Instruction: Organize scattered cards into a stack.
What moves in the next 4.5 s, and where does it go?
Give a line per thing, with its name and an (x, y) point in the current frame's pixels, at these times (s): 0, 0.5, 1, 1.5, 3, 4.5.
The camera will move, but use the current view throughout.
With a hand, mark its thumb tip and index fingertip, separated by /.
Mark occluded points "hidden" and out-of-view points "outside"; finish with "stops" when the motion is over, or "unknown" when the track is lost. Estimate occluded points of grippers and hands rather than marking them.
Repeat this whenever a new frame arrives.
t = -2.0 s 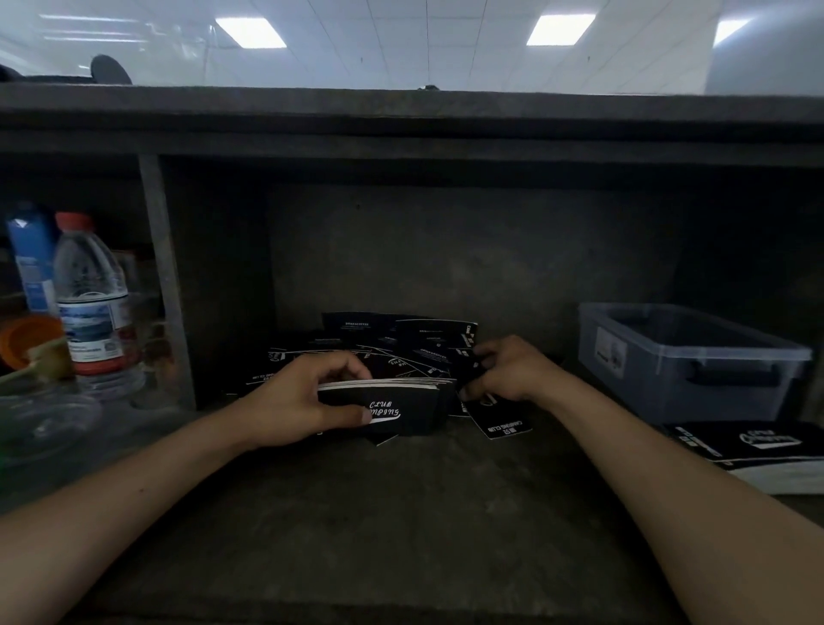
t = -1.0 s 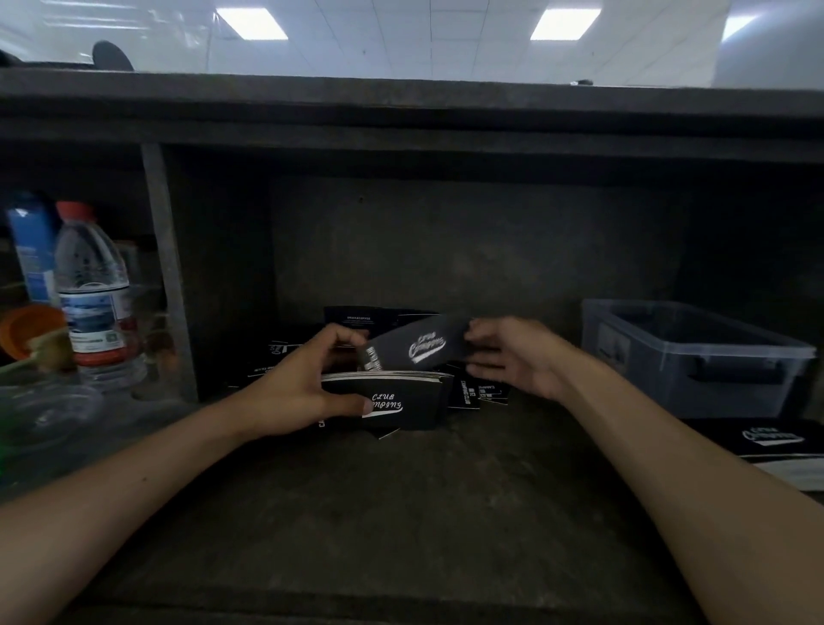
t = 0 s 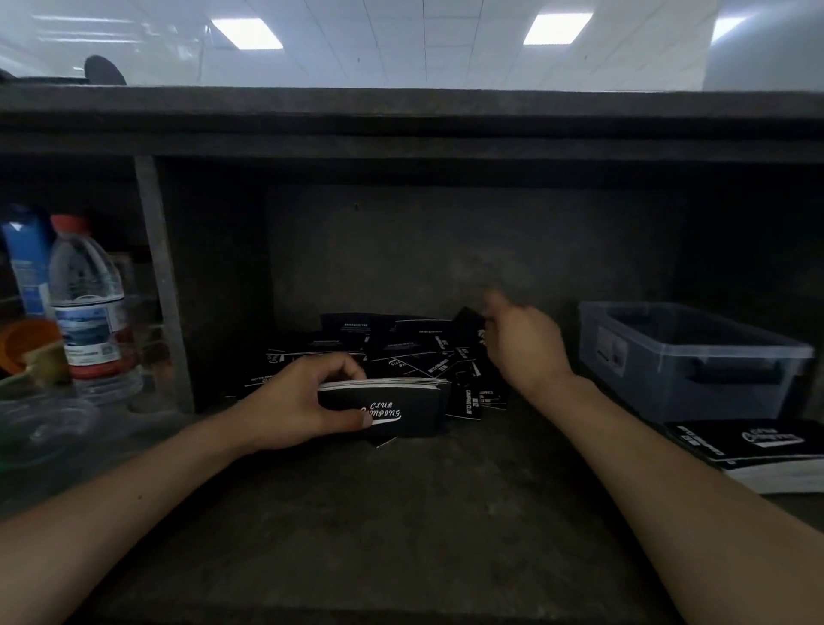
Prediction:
black printed card: (474, 338) (472, 331) (418, 360) hidden hidden hidden
left hand: (374, 420)/(369, 391) (371, 421)/(361, 394) (372, 426)/(364, 335) (372, 418)/(368, 395) (371, 419)/(378, 377) (372, 419)/(373, 392)
right hand: (491, 325)/(478, 290) (472, 325)/(483, 276) (454, 355)/(446, 350) (449, 404)/(446, 373) (454, 372)/(449, 359) (468, 328)/(476, 271)

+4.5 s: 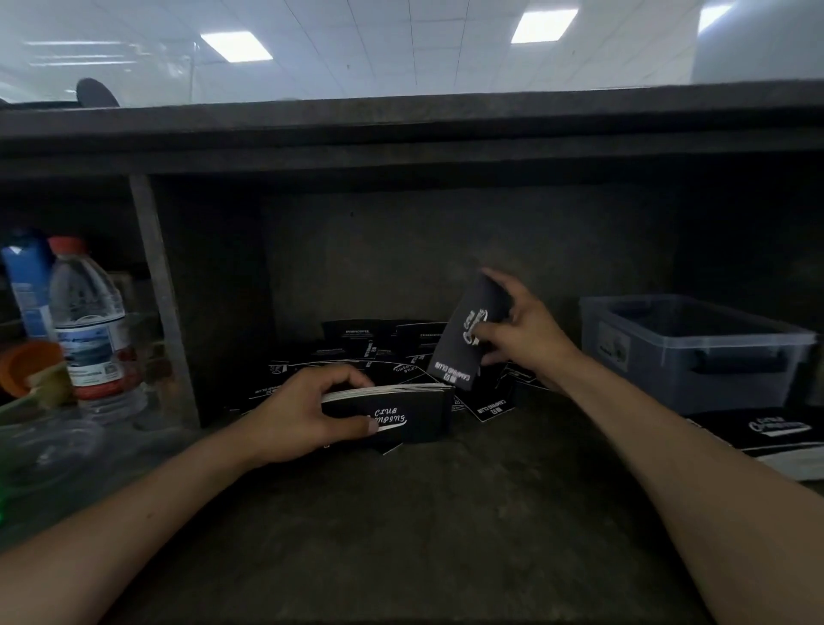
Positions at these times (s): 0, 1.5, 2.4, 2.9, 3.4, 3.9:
black printed card: hidden hidden (465, 371) (485, 351) (417, 372) hidden
left hand: (377, 426)/(377, 399) (379, 431)/(374, 369) (380, 424)/(379, 403) (379, 425)/(374, 401) (375, 434)/(378, 373) (375, 436)/(374, 403)
right hand: (469, 330)/(474, 272) (478, 326)/(476, 308) (460, 371)/(462, 366) (488, 327)/(477, 320) (462, 374)/(443, 368) (463, 356)/(464, 356)

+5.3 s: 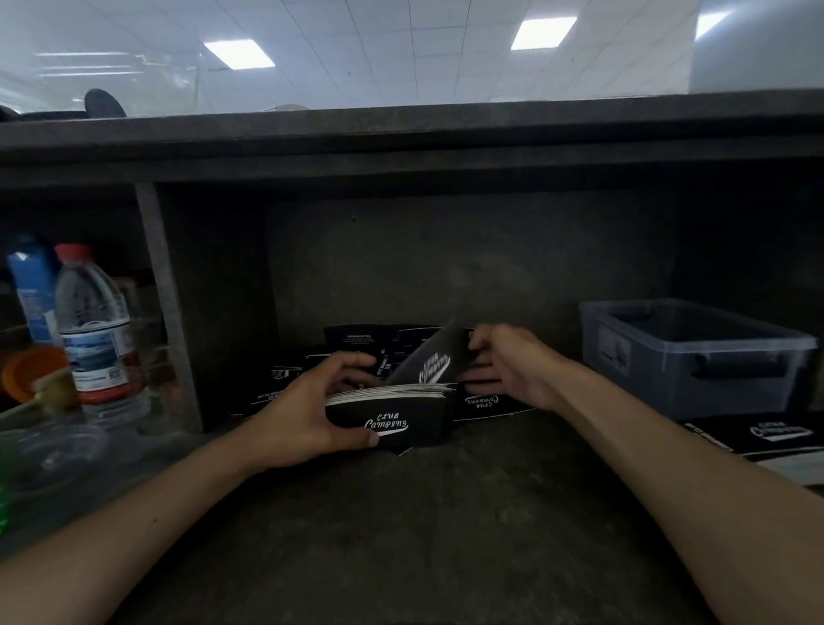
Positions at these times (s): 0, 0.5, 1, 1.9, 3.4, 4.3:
black printed card: hidden (507, 406) (440, 340) hidden hidden hidden
black printed card: hidden hidden hidden hidden (486, 393) (440, 347)
left hand: (376, 442)/(376, 364) (379, 438)/(380, 394) (378, 438)/(382, 376) (379, 437)/(371, 394) (378, 436)/(374, 397) (378, 440)/(376, 367)
right hand: (467, 352)/(455, 348) (474, 415)/(456, 377) (482, 335)/(481, 312) (503, 302)/(504, 257) (470, 407)/(495, 387) (475, 334)/(470, 326)

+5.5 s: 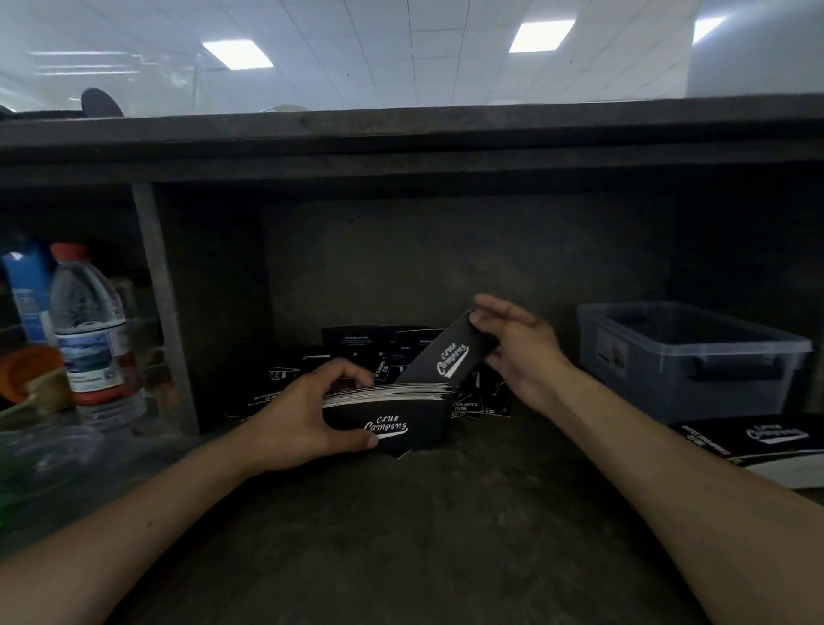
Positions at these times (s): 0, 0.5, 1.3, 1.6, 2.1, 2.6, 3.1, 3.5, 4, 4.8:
black printed card: (448, 354) (396, 378) hidden hidden hidden hidden hidden hidden hidden hidden
black printed card: hidden hidden (472, 382) (485, 355) (419, 372) hidden hidden hidden hidden hidden
black printed card: hidden hidden hidden hidden hidden (478, 370) (413, 378) hidden hidden hidden
left hand: (375, 441)/(372, 384) (370, 439)/(376, 389) (371, 430)/(374, 399) (377, 441)/(382, 398) (376, 445)/(372, 350) (377, 440)/(378, 404) (378, 440)/(381, 390) (376, 441)/(367, 405) (375, 442)/(368, 403) (377, 427)/(374, 363)
right hand: (470, 320)/(469, 301) (467, 384)/(433, 381) (472, 396)/(480, 380) (510, 338)/(501, 338) (442, 360)/(432, 359) (484, 361)/(501, 368) (451, 359)/(433, 366) (473, 393)/(460, 365) (459, 418)/(451, 380) (438, 372)/(425, 381)

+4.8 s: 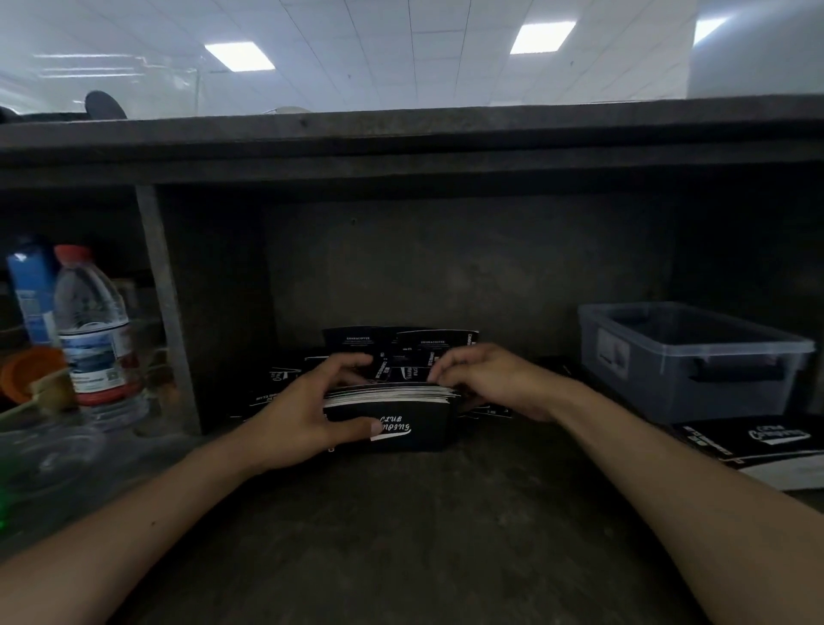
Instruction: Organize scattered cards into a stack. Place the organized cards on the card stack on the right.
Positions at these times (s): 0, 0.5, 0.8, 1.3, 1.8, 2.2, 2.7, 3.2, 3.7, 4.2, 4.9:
stack of black printed cards: (389, 417) (393, 420) (481, 434) outside outside hidden hidden hidden hidden hidden hidden
small stack of black printed cards: hidden hidden hidden hidden hidden hidden (403, 388) (413, 385) (382, 389) (341, 382) (365, 372)
black printed card: hidden hidden hidden hidden hidden hidden hidden hidden hidden (375, 415) (436, 425)
left hand: (379, 428)/(376, 364) (371, 427)/(385, 395) (424, 428)/(446, 405) outside/(775, 464) (401, 429)/(386, 401) (382, 418)/(356, 364) (378, 416)/(381, 382) (392, 343)/(397, 368) (375, 387)/(399, 367) (333, 380)/(355, 355) (357, 368)/(374, 346)
right hand: (439, 373)/(427, 382) (417, 423)/(400, 390) (505, 423)/(492, 395) outside (542, 436)/(530, 398) (390, 398)/(405, 363) (439, 402)/(436, 374) (398, 385)/(411, 358) (430, 378)/(427, 366) (411, 438)/(408, 397) (426, 430)/(430, 394)

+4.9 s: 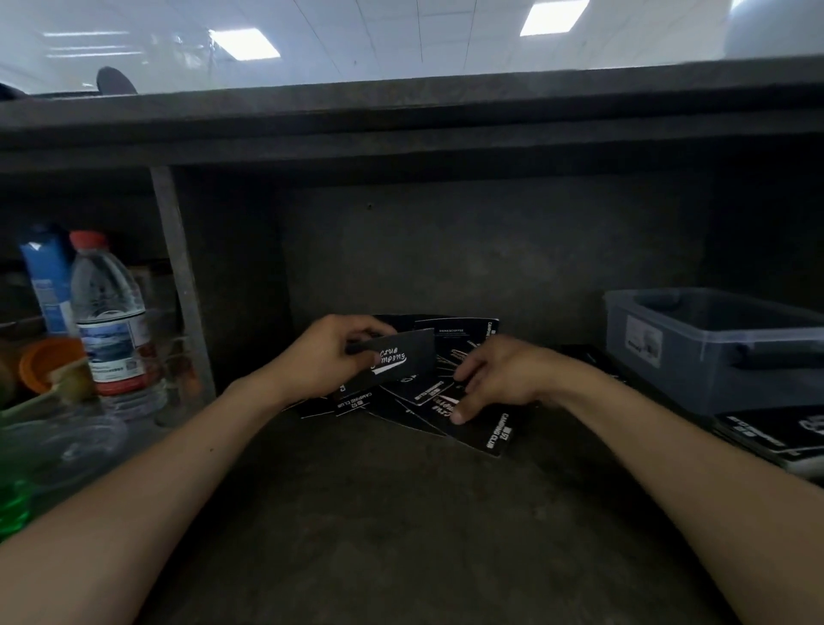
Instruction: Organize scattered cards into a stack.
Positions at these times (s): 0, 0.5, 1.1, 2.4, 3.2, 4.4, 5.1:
small stack of black printed cards: (386, 361) (389, 359) (382, 357) (393, 363) (398, 368) (406, 370) (394, 368)
black printed card: (461, 415) (451, 356) hidden hidden hidden hidden hidden
black printed card: hidden (411, 405) (409, 405) (429, 371) hidden hidden hidden
black printed card: hidden hidden hidden hidden hidden (493, 381) (459, 357)
left hand: (378, 356)/(396, 334) (370, 353)/(398, 338) (356, 365)/(380, 342) (403, 381)/(418, 347) (373, 369)/(396, 351) (380, 370)/(408, 335) (376, 356)/(407, 334)
right hand: (452, 420)/(453, 383) (461, 362)/(480, 315) (418, 423)/(421, 409) (442, 363)/(464, 354) (511, 346)/(513, 346) (477, 388)/(493, 360) (480, 354)/(484, 318)

